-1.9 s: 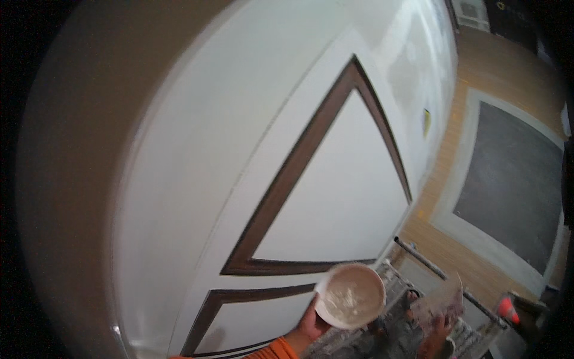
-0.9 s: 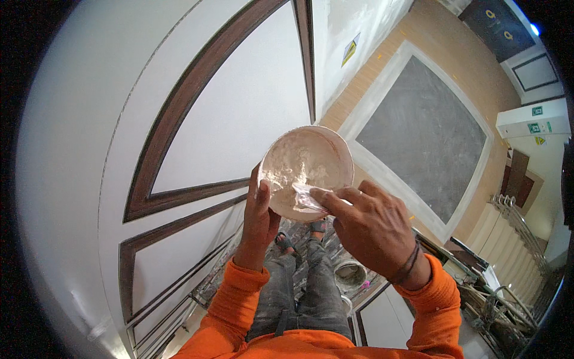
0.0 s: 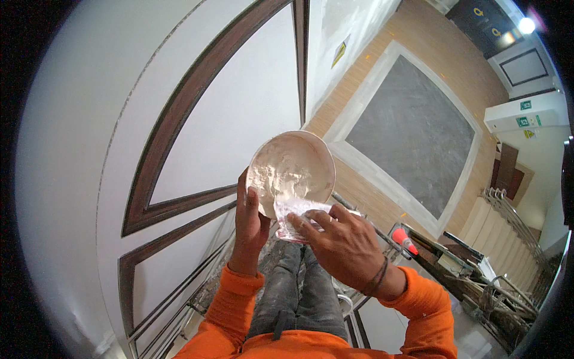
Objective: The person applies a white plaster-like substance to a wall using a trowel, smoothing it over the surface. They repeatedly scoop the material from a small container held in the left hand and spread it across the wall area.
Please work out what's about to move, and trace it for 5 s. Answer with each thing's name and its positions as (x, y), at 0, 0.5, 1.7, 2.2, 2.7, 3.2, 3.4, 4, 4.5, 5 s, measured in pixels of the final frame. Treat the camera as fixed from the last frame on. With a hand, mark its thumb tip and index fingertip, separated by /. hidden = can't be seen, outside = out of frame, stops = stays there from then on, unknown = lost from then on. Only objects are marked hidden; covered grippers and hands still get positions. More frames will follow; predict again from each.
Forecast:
white plaster container: (291, 174) (287, 180) hidden (257, 46) (261, 5) (228, 41) (226, 51) (206, 60) (178, 91) (177, 122)
flat reddish plaster scraper: (303, 219) (305, 200) (331, 65) hidden hidden hidden outside hidden hidden hidden
left hand: (253, 192)/(257, 167) (249, 191)/(256, 172) (214, 106)/(266, 80) (210, 36)/(267, 23) outside (156, 26)/(220, 10) (155, 26)/(216, 11) (148, 55)/(202, 41) (132, 99)/(177, 82) (131, 131)/(170, 112)
right hand: (315, 238)/(300, 214) (325, 213)/(313, 200) (397, 85)/(380, 58) unknown

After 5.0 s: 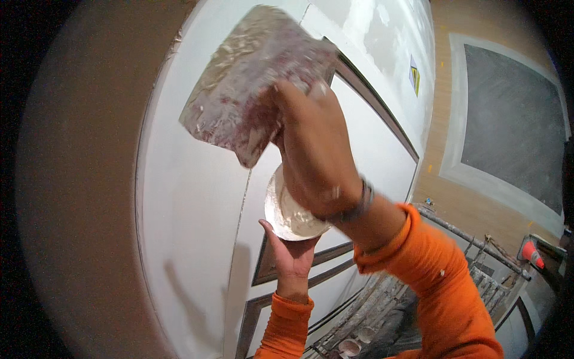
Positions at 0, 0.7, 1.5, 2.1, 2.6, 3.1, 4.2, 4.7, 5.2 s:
white plaster container: (291, 211) (294, 215) (311, 231) (305, 246) (305, 243) (292, 255) (302, 257) (301, 267) (297, 275)
flat reddish plaster scraper: (254, 85) (272, 80) (279, 115) (222, 120) (238, 92) (250, 78) (235, 96) (245, 110) (245, 108)
left hand: (259, 223)/(285, 203) (268, 228)/(291, 211) (279, 241)/(303, 223) (272, 260)/(292, 241) (270, 257)/(293, 242) (269, 261)/(291, 246) (293, 271)/(292, 255) (279, 268)/(300, 254) (276, 279)/(295, 259)
right hand: (263, 83)/(251, 84) (281, 116)/(275, 102) (282, 148)/(279, 132) (252, 115)/(243, 118) (271, 75)/(257, 87) (248, 88)/(244, 83) (244, 109)/(239, 102) (260, 126)/(254, 112) (252, 146)/(246, 126)

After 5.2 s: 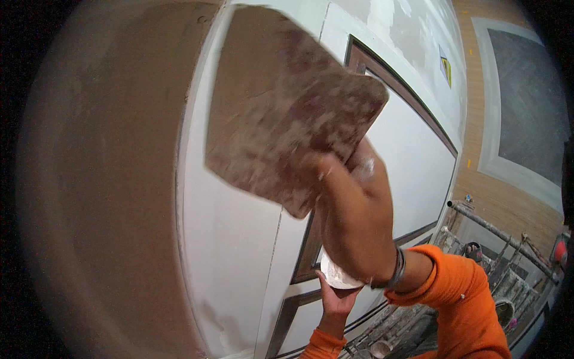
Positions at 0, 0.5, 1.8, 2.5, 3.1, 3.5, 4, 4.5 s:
white plaster container: (339, 274) (350, 257) (343, 276) (347, 266) (353, 255) (359, 267) (351, 267) (343, 268)
flat reddish plaster scraper: (287, 109) (272, 104) (270, 176) (241, 194) (243, 176) (264, 226) (232, 204) (211, 213)
left hand: (318, 277)/(338, 257) (317, 269)/(342, 254) (321, 275)/(341, 263) (315, 280)/(336, 268) (317, 279)/(335, 269) (310, 283)/(328, 271) unknown
right hand: (296, 146)/(289, 126) (302, 114)/(291, 105) (275, 211)/(272, 188) (262, 208)/(257, 201) (242, 199)/(242, 180) (269, 249)/(264, 218) (258, 239)/(252, 207) (216, 245)/(218, 209)

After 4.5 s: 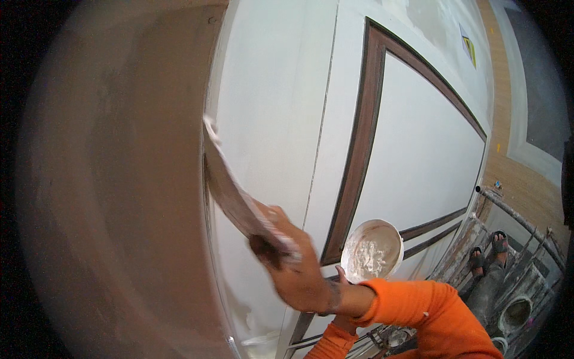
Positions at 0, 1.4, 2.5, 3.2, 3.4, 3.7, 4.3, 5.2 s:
white plaster container: (372, 252) (408, 209) (408, 217) (428, 223) (428, 225) (426, 228) (380, 211) hidden
flat reddish plaster scraper: (244, 199) (468, 270) (450, 242) (419, 238) (412, 250) (415, 256) (404, 251) (245, 276)
left hand: (343, 269)/(362, 255) (367, 228)/(385, 212) (371, 240)/(389, 221) (390, 239)/(408, 223) (395, 242)/(408, 223) (400, 241)/(407, 224) (347, 238)/(372, 218) unknown
right hand: (249, 230)/(250, 195) (486, 267)/(485, 253) (446, 258)/(444, 244) (439, 258)/(427, 242) (426, 264)/(420, 254) (426, 264)/(424, 257) (425, 248)/(424, 225) (241, 298)/(240, 268)

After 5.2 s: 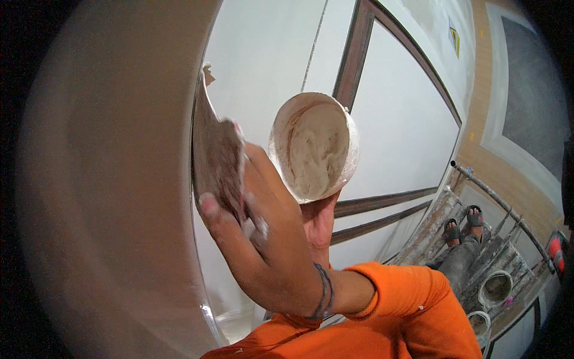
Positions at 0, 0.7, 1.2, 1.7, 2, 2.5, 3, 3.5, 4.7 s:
white plaster container: hidden hidden hidden (317, 176) (320, 178) (325, 176) (318, 184) (326, 184) (313, 190)
flat reddish plaster scraper: (221, 157) (244, 145) (205, 125) (227, 88) (255, 80) (249, 71) (252, 98) (255, 73) (213, 68)
right hand: (212, 195)/(216, 147) (262, 169)/(256, 152) (203, 177)/(213, 103) (249, 113)/(241, 99) (255, 113)/(253, 104) (257, 99)/(254, 94) (260, 136)/(256, 113) (263, 110)/(255, 96) (220, 102)/(218, 46)

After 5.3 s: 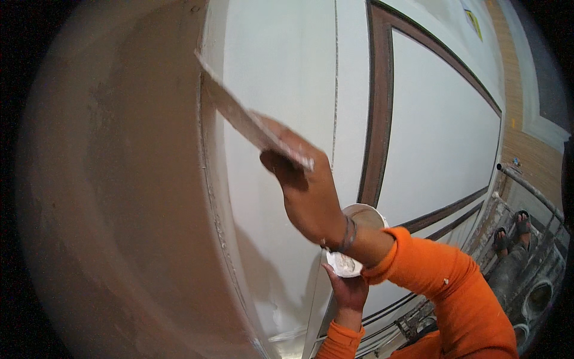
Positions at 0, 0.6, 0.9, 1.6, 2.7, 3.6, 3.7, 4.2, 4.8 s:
white plaster container: (357, 239) (355, 232) (357, 240) (368, 236) (372, 241) (367, 246) (367, 246) (374, 241) (364, 257)
flat reddish plaster scraper: (248, 121) (223, 175) (276, 116) (259, 204) (280, 221) (253, 60) (256, 68) (269, 205) (286, 156)
left hand: (326, 264)/(345, 245) (330, 266)/(347, 250) (322, 256)/(346, 237) (339, 268)/(350, 246) (346, 279)/(355, 258) (332, 264)/(358, 241) (331, 266)/(356, 242) (340, 274)/(357, 255) (336, 268)/(357, 250)
right hand: (266, 161)/(250, 122) (249, 205)/(231, 161) (291, 132)/(286, 137) (280, 235)/(278, 187) (291, 237)/(275, 204) (267, 80)/(260, 71) (271, 93)/(263, 77) (288, 222)/(270, 188) (300, 188)/(291, 163)

